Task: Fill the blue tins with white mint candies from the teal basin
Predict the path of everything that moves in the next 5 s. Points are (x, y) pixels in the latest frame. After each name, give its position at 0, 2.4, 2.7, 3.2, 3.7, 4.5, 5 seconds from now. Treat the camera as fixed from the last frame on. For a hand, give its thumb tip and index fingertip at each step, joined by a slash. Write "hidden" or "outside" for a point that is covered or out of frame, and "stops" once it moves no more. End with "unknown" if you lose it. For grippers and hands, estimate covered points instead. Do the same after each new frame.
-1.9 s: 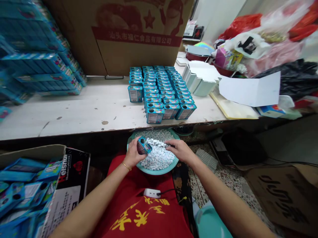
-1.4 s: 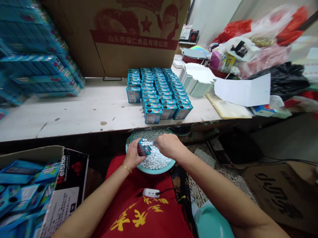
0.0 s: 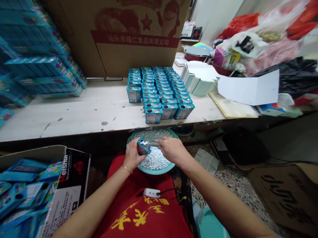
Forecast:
blue mint tin: (144, 147) (136, 99) stops
blue mint tin: hidden (23, 205) (58, 211) (123, 201) (115, 183) (142, 145) (149, 145)
narrow metal scoop: (155, 143) (170, 152) (168, 152) (170, 151) (174, 150) (160, 141) (158, 143)
left hand: (145, 153)/(140, 138) outside/(13, 194) (31, 221)/(49, 188) (120, 199)/(124, 185) (112, 192)/(116, 174) (141, 149)/(140, 142) (148, 150)/(148, 142)
right hand: (160, 147)/(157, 144) (176, 157)/(175, 155) (171, 156)/(172, 152) (176, 155)/(175, 151) (180, 153)/(178, 150) (168, 145)/(164, 141) (162, 143)/(162, 142)

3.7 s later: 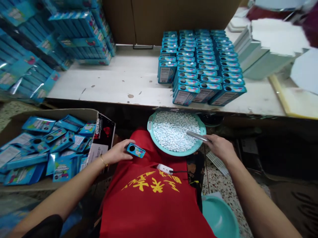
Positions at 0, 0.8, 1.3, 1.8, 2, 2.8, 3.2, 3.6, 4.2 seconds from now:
blue mint tin: (136, 151) (165, 123) (172, 125) (162, 127) (169, 128) (169, 122) (164, 122) (168, 126) (166, 122)
narrow metal scoop: (197, 136) (186, 123) (185, 125) (189, 134) (179, 131) (183, 123) (191, 125) (181, 130) (183, 124)
left hand: (133, 157)/(137, 144) (164, 128)/(163, 121) (171, 130)/(171, 122) (164, 122)/(161, 120) (169, 124)/(166, 122) (169, 127)/(169, 120) (164, 124)/(163, 117) (168, 124)/(166, 120) (167, 127)/(166, 119)
right hand: (204, 141)/(201, 138) (195, 129)/(190, 124) (191, 126)/(189, 125) (196, 138)/(193, 135) (180, 133)/(177, 128) (190, 126)/(188, 124) (203, 130)/(198, 127) (181, 133)/(178, 129) (192, 128)/(187, 124)

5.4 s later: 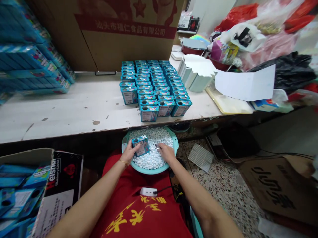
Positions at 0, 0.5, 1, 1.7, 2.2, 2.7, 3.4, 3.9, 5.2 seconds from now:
blue mint tin: (141, 145) (135, 144) (141, 144) (140, 146) (137, 145) (141, 146) (138, 144) (140, 143) (130, 101)
narrow metal scoop: (157, 146) (157, 140) (149, 143) (156, 147) (153, 143) (147, 145) (159, 139) (143, 144) (165, 151)
left hand: (140, 145)/(138, 140) (136, 148)/(133, 141) (140, 149)/(139, 141) (138, 146)/(136, 140) (138, 149)/(135, 142) (139, 151)/(138, 143) (139, 150)/(135, 143) (141, 148)/(136, 142) (48, 146)/(37, 142)
right hand: (159, 150)/(157, 146) (164, 145)/(161, 140) (153, 144)/(154, 143) (156, 150)/(154, 145) (162, 148)/(158, 144) (153, 148)/(153, 146) (167, 143)/(165, 139) (155, 152)/(151, 144) (169, 158)/(170, 153)

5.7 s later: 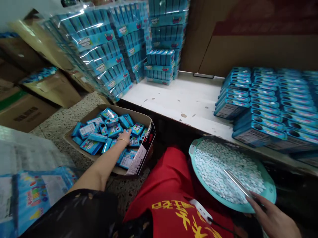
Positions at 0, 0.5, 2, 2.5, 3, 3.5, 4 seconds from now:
blue mint tin: hidden (139, 144) hidden (195, 149) (230, 157) (230, 157) (222, 160)
narrow metal scoop: (239, 185) (242, 186) (225, 167) (247, 168) (253, 166) (258, 164) (233, 172)
left hand: (131, 146)/(132, 131) (144, 146)/(142, 134) unknown
right hand: (249, 198)/(248, 193) (256, 199)/(252, 193) (230, 173)/(229, 168) (260, 183)/(255, 174) (268, 176)/(258, 169) (281, 174)/(273, 171) (233, 176)/(230, 170)

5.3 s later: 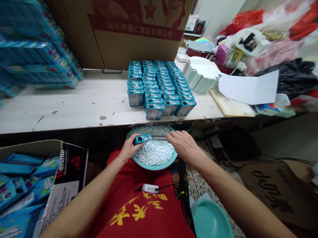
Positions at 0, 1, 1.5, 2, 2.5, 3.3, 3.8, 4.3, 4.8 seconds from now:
blue mint tin: (142, 139) (142, 140) (142, 140) (146, 143) (140, 140) (143, 141) (138, 141) (140, 141) (135, 118)
narrow metal scoop: (160, 138) (155, 137) (152, 139) (157, 145) (159, 138) (153, 140) (167, 151) (155, 143) (165, 133)
left hand: (143, 143)/(141, 137) (145, 144)/(143, 137) (145, 144)/(143, 137) (145, 139)/(143, 135) (141, 144)/(138, 137) (145, 146)/(143, 138) (138, 146)/(136, 138) (141, 146)/(139, 139) (136, 121)/(133, 113)
right hand: (171, 140)/(169, 140) (164, 141)/(160, 137) (159, 139)/(160, 138) (158, 147)/(156, 144) (166, 143)/(163, 139) (159, 142)/(158, 141) (173, 152)/(171, 150) (163, 147)/(159, 143) (176, 140)/(170, 134)

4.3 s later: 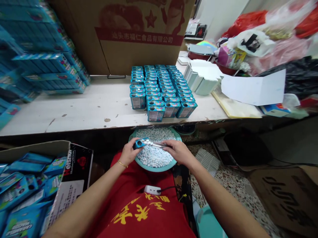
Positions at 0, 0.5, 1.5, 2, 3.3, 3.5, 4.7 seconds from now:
blue mint tin: (142, 143) (137, 120) (138, 102) stops
blue mint tin: hidden hidden hidden (52, 188) (128, 164) (132, 156) (147, 142)
narrow metal scoop: (156, 144) (164, 134) (160, 151) (164, 153) (171, 149) (164, 148) (155, 139)
left hand: (142, 147)/(140, 141) (137, 122)/(135, 115) (130, 107)/(118, 100) (50, 192)/(44, 181) (127, 165)/(132, 157) (133, 154)/(134, 149) (145, 149)/(147, 138)
right hand: (164, 148)/(160, 145) (175, 141)/(170, 135) (167, 155)/(166, 151) (169, 161)/(171, 158) (178, 153)/(176, 151) (167, 150)/(165, 148) (161, 140)/(161, 139)

